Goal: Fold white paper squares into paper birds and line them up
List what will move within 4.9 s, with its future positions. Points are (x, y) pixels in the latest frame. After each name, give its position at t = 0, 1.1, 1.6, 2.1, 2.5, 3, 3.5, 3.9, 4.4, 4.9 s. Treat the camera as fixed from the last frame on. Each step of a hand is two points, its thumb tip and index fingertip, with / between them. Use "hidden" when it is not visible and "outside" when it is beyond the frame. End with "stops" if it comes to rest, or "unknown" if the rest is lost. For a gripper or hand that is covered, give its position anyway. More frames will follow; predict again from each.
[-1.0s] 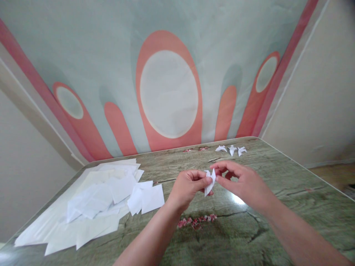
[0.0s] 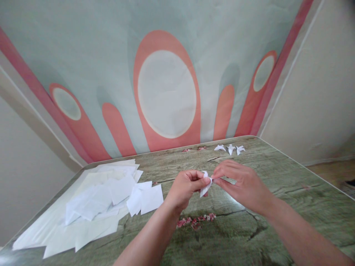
white paper bird: (206, 184) (204, 181) (202, 181) (202, 179) (203, 177) (204, 178) (203, 179) (204, 178) (205, 182) (204, 179)
left hand: (212, 179)/(207, 185) (210, 176)/(206, 183) (210, 175)/(208, 182) (209, 173)/(208, 178) (208, 173)/(209, 174) (210, 173)/(209, 179) (208, 171)/(208, 177) (212, 173)/(209, 180) (213, 178)/(210, 183) (209, 173)/(208, 181)
right hand: (216, 179)/(214, 182) (216, 176)/(212, 180) (214, 179)/(210, 180) (213, 176)/(214, 179) (211, 175)/(209, 182) (214, 175)/(215, 181) (213, 174)/(214, 181) (210, 173)/(208, 174) (212, 174)/(213, 180) (211, 174)/(210, 177)

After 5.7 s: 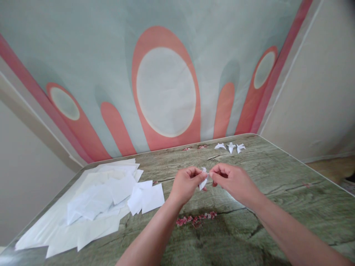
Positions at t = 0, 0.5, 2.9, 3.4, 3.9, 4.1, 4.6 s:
white paper bird: (204, 179) (204, 179) (250, 150) (248, 148) (252, 149) (253, 149) (220, 169)
right hand: (211, 174)/(210, 179) (210, 173)/(209, 179) (252, 147)/(253, 144) (251, 148)/(252, 145) (251, 148)/(252, 145) (252, 149)/(253, 146) (218, 167)/(218, 171)

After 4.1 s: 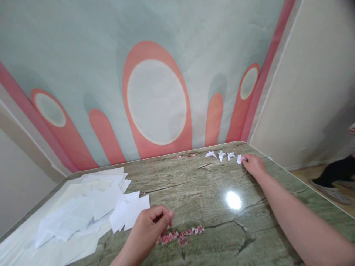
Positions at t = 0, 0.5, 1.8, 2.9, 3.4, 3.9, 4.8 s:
white paper bird: (240, 159) (201, 184) (199, 188) hidden (234, 155) (233, 158) (233, 158)
left hand: (175, 211)/(170, 229) (205, 186)/(205, 186) (202, 194)/(199, 188) (200, 194)/(201, 194) (200, 194)/(201, 194) (200, 195)/(202, 195) (201, 191)/(202, 192)
right hand: (242, 158)/(243, 155) (206, 178)/(207, 182) (203, 189)/(203, 192) unknown

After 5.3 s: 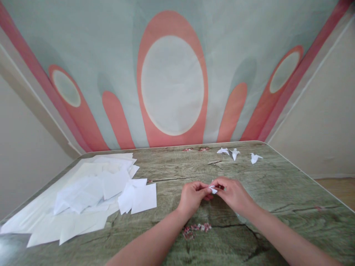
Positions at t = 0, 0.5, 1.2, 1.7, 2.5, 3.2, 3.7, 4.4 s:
white paper bird: (255, 158) (255, 158) (255, 158) (260, 160) (265, 161) (253, 158) stops
white paper bird: (214, 190) (208, 184) (224, 171) (243, 156) stops
left hand: (212, 189)/(212, 192) (205, 186)/(207, 190) (210, 191)/(210, 187) stops
right hand: (213, 188)/(211, 191) (210, 185)/(210, 188) (226, 171)/(225, 172) (243, 153)/(243, 148) (269, 161)/(271, 160) (255, 157)/(255, 153) (258, 156)/(256, 154) (260, 156)/(261, 154)

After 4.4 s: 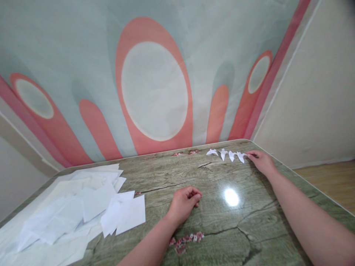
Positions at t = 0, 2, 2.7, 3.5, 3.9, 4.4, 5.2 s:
white paper square: (131, 214) (130, 220) (181, 222) (181, 232) (182, 232) (180, 234) (175, 240)
left hand: (200, 196)/(201, 198) (129, 238)/(129, 209) (175, 237)/(182, 222) (172, 244)/(169, 246) (171, 238)/(167, 245) (171, 248)/(173, 255) (167, 226)/(176, 220)
right hand: (248, 154)/(248, 153) (248, 188)/(245, 184) (191, 228)/(182, 229) (193, 234)/(197, 242) (195, 231)/(203, 241) (193, 241)/(193, 248) (191, 239)/(190, 245)

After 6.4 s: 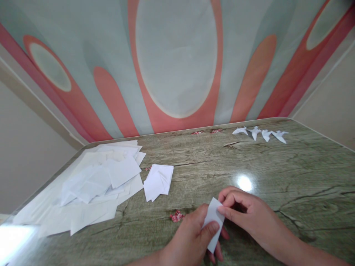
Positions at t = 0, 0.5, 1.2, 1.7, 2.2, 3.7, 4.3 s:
white paper square: (214, 222) (214, 223) (214, 213) (212, 210) (213, 210) (214, 214) (209, 182)
left hand: (223, 222)/(223, 224) (220, 220)/(222, 224) (215, 210)/(213, 214) (209, 204)/(211, 203) (208, 205)/(215, 220) (205, 206)/(209, 215) (199, 179)/(200, 181)
right hand: (220, 207)/(228, 218) (219, 209)/(227, 218) (220, 202)/(227, 211) (221, 203)/(230, 212) (220, 203)/(226, 210) (222, 203)/(221, 210) (216, 176)/(214, 179)

